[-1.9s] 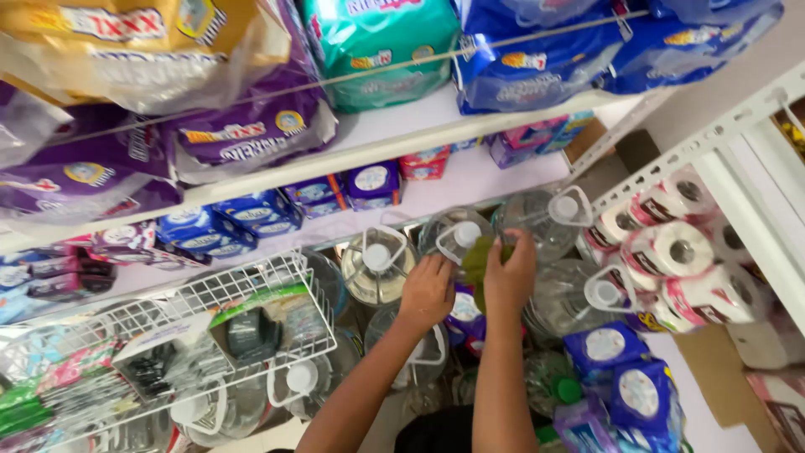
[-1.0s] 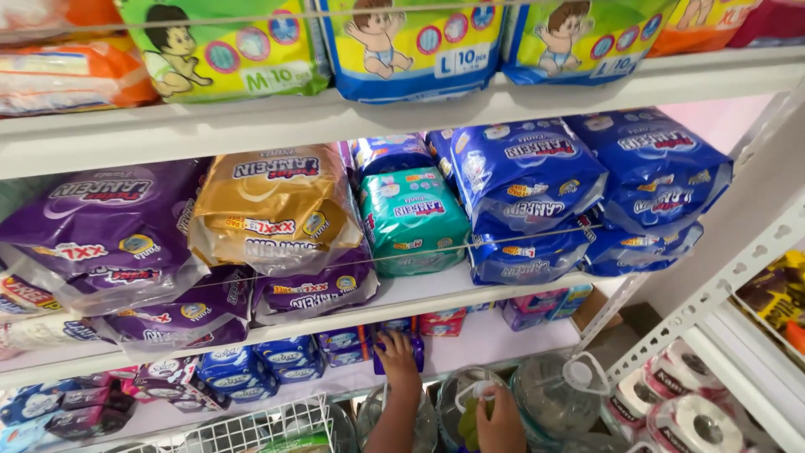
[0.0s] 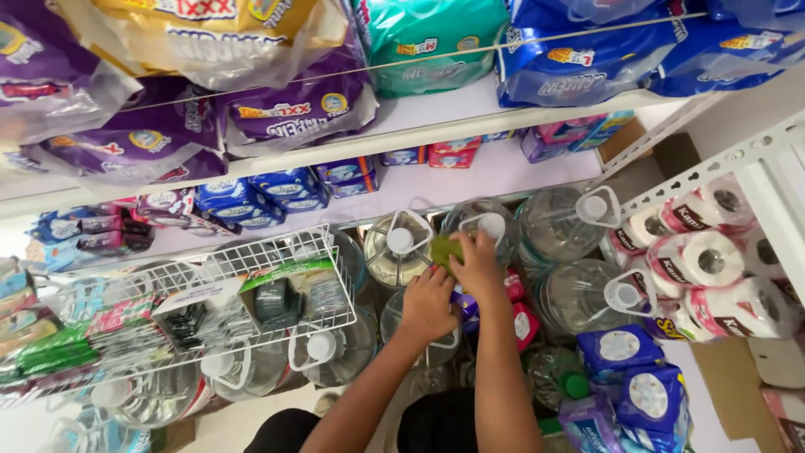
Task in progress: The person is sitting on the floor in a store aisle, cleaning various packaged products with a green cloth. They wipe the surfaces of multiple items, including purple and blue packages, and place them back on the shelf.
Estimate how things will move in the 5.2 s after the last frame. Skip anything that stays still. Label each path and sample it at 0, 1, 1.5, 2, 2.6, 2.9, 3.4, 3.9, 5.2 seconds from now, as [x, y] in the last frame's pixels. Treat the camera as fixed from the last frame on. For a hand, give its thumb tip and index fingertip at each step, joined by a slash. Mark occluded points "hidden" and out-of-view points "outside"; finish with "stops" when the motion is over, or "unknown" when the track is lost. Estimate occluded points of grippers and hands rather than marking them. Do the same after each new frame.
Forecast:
green cloth: [445, 250] [430, 277] [459, 276] [422, 260] [414, 254] [435, 233] [463, 228] [461, 338] [539, 273]
dark purple pad pack: [465, 306] [432, 286] [432, 286] [432, 286] [432, 286] [432, 286] [432, 286] [439, 304] [475, 286]
dark purple pad pack: [346, 176] [322, 174] [368, 289] [381, 290] stops
stack of dark purple pad packs: hidden hidden [337, 174] [337, 174] [347, 182] [368, 165] [423, 328] [381, 304] [425, 267]
left hand: [454, 307]/[452, 284] [362, 158]/[360, 155] [403, 260]/[403, 242] [379, 192]/[368, 182] [362, 184]/[351, 164] [371, 167]/[357, 153] [421, 349]/[426, 312] [411, 321]/[350, 302] [459, 292]/[450, 263]
right hand: [451, 257]/[454, 238] [440, 267]/[428, 266] [471, 263]/[455, 262] [424, 254]/[414, 245] [417, 255]/[407, 244] [441, 234]/[437, 224] [474, 240]/[462, 237] [458, 292]/[456, 280] [572, 259]/[588, 258]

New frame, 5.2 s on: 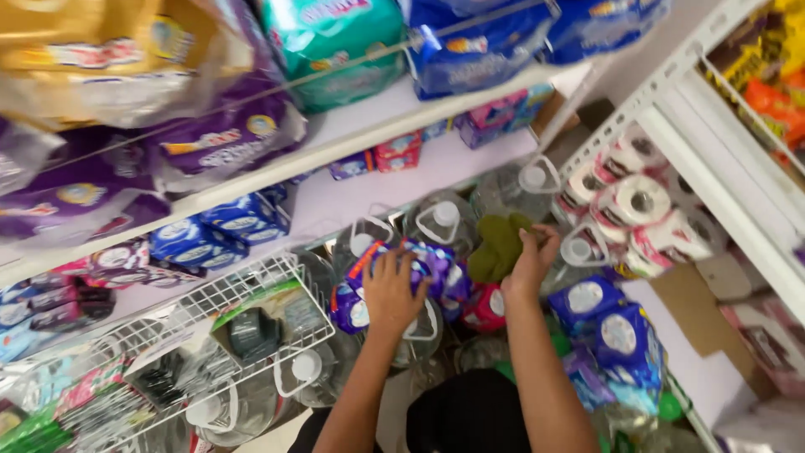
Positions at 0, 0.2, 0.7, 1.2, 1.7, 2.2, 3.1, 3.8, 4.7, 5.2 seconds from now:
green cloth: [497, 247] [531, 254] [480, 276] [480, 269] hidden hidden hidden hidden hidden [488, 267]
stack of dark purple pad packs: [392, 266] [394, 255] [383, 251] [381, 251] [382, 259] stops
stack of pink pad packs: [398, 152] [398, 152] [398, 152] [398, 152] [398, 152] [398, 152] [387, 156] [395, 161] [424, 162] [486, 207]
left hand: [429, 282]/[415, 256] [424, 263]/[407, 240] [427, 265]/[416, 253] [401, 246]/[394, 239] [397, 191]/[378, 192] [390, 182]/[354, 173] [395, 172]/[366, 155] [400, 176]/[380, 162] [375, 149]/[376, 167] [474, 172]/[458, 156]
right hand: [521, 228]/[535, 224] [546, 249]/[557, 242] [480, 281]/[483, 276] [468, 294]/[482, 283] [469, 234]/[474, 227] [425, 176]/[431, 161] [401, 174]/[415, 142] [403, 174]/[417, 145] [450, 157]/[443, 165] [475, 181]/[462, 177]

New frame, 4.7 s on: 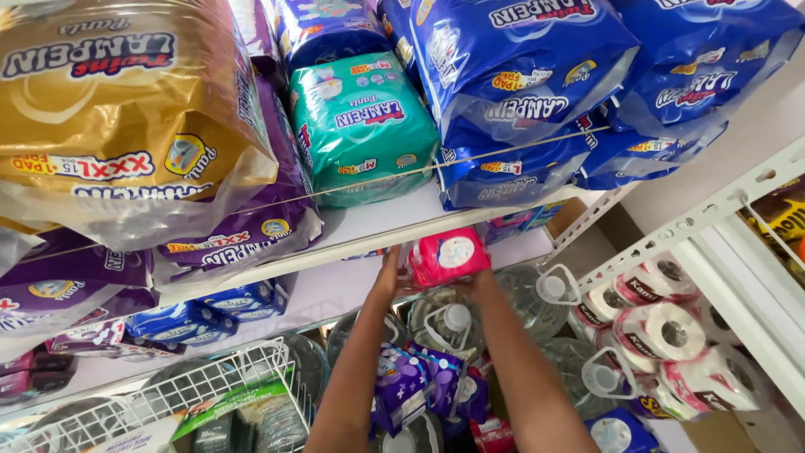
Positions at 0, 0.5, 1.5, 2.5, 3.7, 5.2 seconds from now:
stack of dark purple pad packs: [402, 384] [402, 384] [402, 384] [402, 384] [402, 384] [377, 387]
stack of pink pad packs: [447, 257] [521, 337] outside [512, 428] [512, 428] [502, 375]
left hand: [396, 240]/[393, 252] [515, 303]/[493, 275] [570, 440]/[536, 426] outside outside [365, 430]/[337, 415]
right hand: [474, 248]/[463, 252] [504, 290]/[489, 282] outside/[570, 439] outside outside/[415, 447] [487, 403]/[483, 396]

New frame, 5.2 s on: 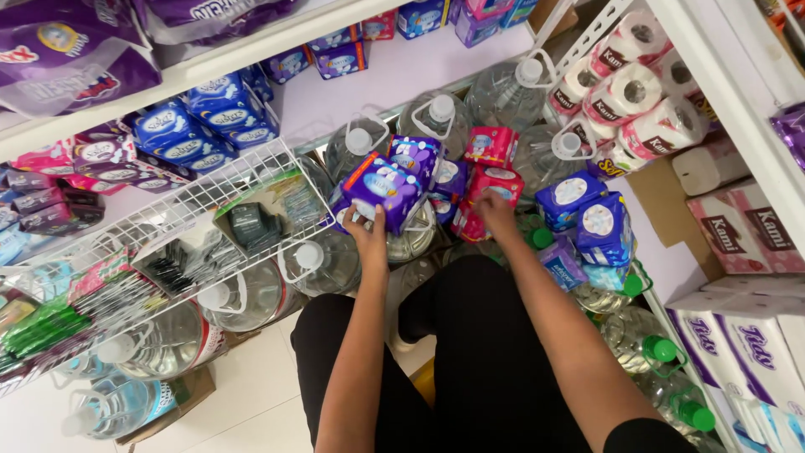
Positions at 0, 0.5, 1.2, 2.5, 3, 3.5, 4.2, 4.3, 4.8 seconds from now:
green cloth: [504, 182] [504, 182] [504, 182] [504, 182] [533, 173] [590, 302] [565, 298] [563, 294] [567, 303]
stack of dark purple pad packs: [384, 189] [393, 170] stops
stack of pink pad packs: [492, 179] [483, 180] [495, 177] [490, 203] [501, 202] [515, 205] stops
left hand: [378, 205]/[354, 205] [430, 220]/[413, 199] [496, 193]/[469, 183] [475, 203]/[476, 187] [483, 208]/[481, 194] [564, 323]/[581, 290] [575, 277]/[556, 255] [577, 272]/[559, 251] [579, 269]/[556, 254]
right hand: [480, 204]/[476, 201] [527, 204]/[528, 196] [523, 177]/[520, 180] [479, 198]/[468, 202] [547, 203]/[537, 189] [611, 295]/[587, 289] [579, 296]/[603, 292] [571, 293]/[580, 287] [576, 307]/[587, 282]

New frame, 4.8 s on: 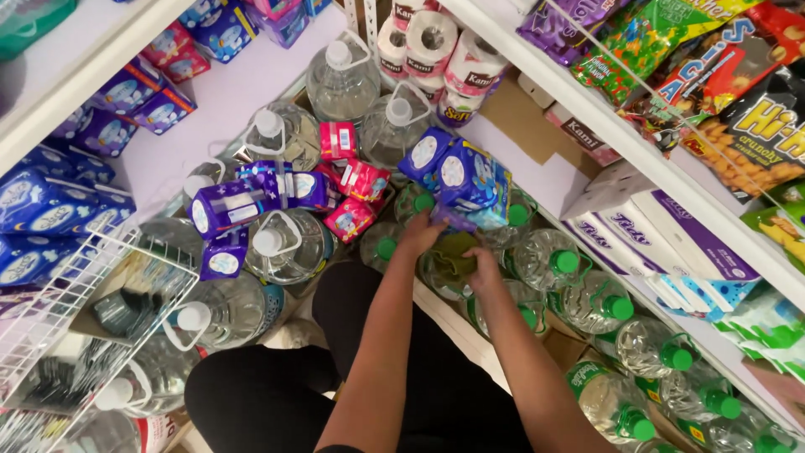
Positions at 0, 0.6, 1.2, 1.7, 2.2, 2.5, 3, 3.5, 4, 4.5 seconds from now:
green cloth: [455, 252] [471, 244] [333, 367] outside outside [368, 373] [397, 353] outside outside outside
lavender Whisper pad pack: [450, 219] [413, 201] [332, 306] [326, 385] [281, 397] [345, 373] [350, 362] [350, 386] [301, 445] outside
left hand: [452, 217]/[436, 210] [423, 204]/[383, 202] [374, 354]/[292, 334] outside outside outside outside/[274, 432] [360, 444]/[296, 427] outside outside
right hand: [462, 253]/[470, 224] [488, 240]/[498, 216] [337, 356]/[328, 335] outside outside/[326, 390] [365, 426]/[365, 368] [376, 407]/[404, 345] outside outside outside

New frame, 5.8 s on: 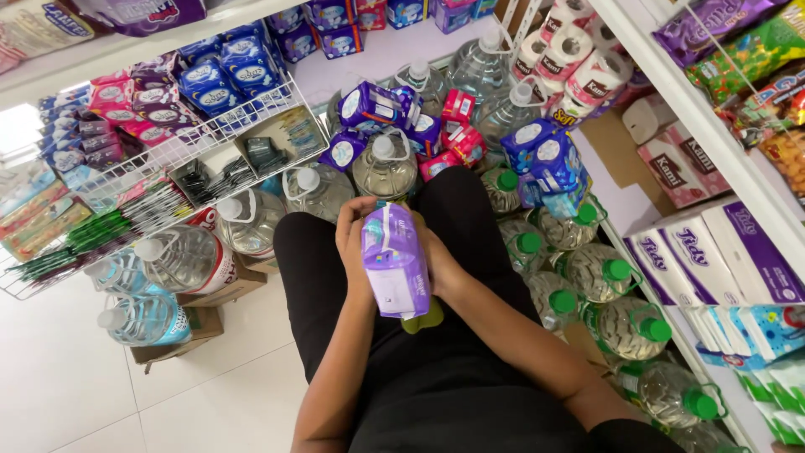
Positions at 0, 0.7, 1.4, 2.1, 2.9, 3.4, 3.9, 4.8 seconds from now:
green cloth: [423, 315] [391, 223] [479, 164] [486, 151] [492, 161] [473, 77] [470, 42] [474, 51]
lavender Whisper pad pack: [395, 259] [357, 242] [435, 160] [467, 97] [430, 99] [456, 10] outside outside
left hand: [369, 222]/[378, 201] [322, 199]/[339, 213] [446, 178]/[397, 153] [478, 122]/[434, 97] [437, 122]/[404, 103] [453, 43]/[435, 22] [444, 29]/[436, 5] [474, 86]/[470, 64]
right hand: [407, 212]/[388, 229] [386, 241]/[399, 210] [469, 154]/[493, 159] [485, 117]/[504, 114] [505, 136]/[514, 139] [482, 45]/[487, 58] [478, 45]/[481, 34] [477, 63]/[482, 44]

